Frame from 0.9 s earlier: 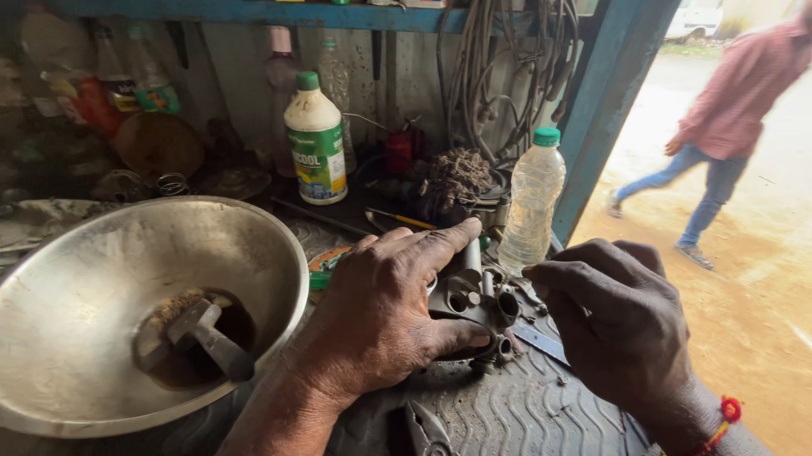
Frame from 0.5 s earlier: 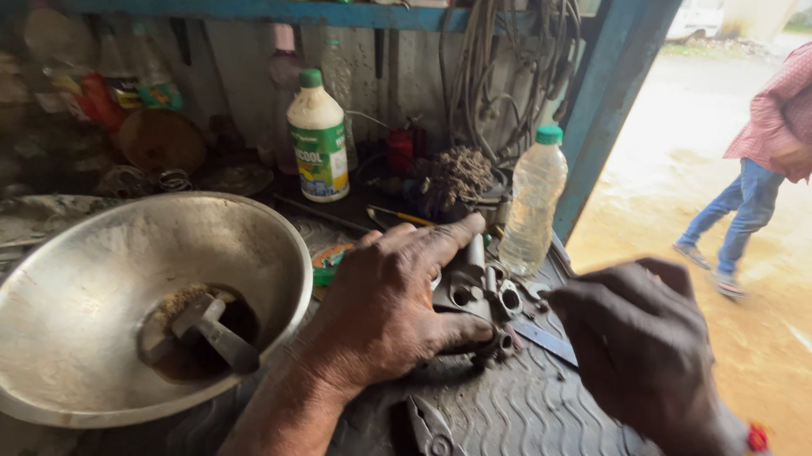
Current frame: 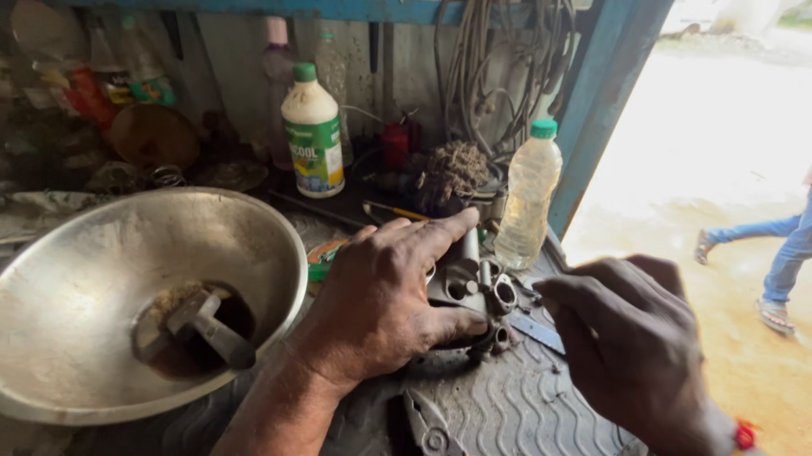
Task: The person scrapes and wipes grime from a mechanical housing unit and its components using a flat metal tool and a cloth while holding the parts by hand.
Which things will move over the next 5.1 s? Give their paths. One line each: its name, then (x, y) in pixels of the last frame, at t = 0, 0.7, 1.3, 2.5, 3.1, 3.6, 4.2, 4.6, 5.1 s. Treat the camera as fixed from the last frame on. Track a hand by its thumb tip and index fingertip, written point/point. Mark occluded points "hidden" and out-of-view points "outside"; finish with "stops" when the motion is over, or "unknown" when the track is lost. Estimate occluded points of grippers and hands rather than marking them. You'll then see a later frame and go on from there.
metal housing unit: (459, 294) (448, 299) (443, 296) (443, 294) (448, 295) (446, 284) (445, 295) stops
flat metal scraper blade: (535, 291) (542, 398) (540, 389) stops
small dark reddish cloth: (510, 337) (510, 337) (526, 282) (489, 267) (490, 265) (510, 273) (506, 275) (519, 279) (492, 277)
left hand: (489, 330)/(467, 215) (471, 330)/(449, 217) (474, 323)/(444, 217) (480, 315)/(441, 218) (486, 320)/(449, 224) (476, 298)/(442, 216) (478, 321)/(444, 222) (472, 322)/(438, 222) (475, 320)/(448, 220)
right hand: (550, 304)/(542, 291) (538, 378)/(533, 375) (525, 285)/(520, 252) (489, 271)/(489, 271) (484, 261)/(485, 273) (489, 260)/(489, 259) (528, 262)/(530, 236) (530, 259)/(517, 252) (490, 266)/(481, 259)

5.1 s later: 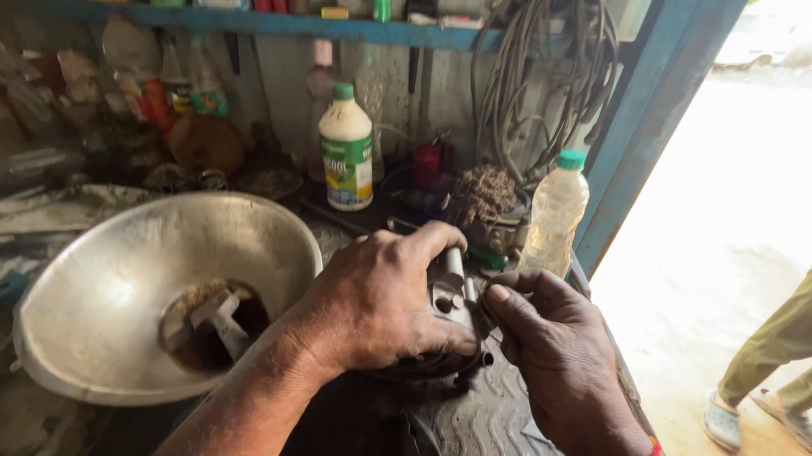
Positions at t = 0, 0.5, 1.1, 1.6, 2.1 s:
small dark reddish cloth: (490, 304) (480, 309) (479, 312) (485, 299) (737, 300)
left hand: (475, 345)/(458, 242) (478, 332)/(460, 244) (472, 336)/(460, 248) (471, 332)/(453, 251) (469, 334)/(444, 229)
right hand: (500, 291)/(493, 282) (487, 301)/(476, 287) (488, 297)/(490, 295) (491, 283)/(486, 280) (699, 269)/(694, 253)

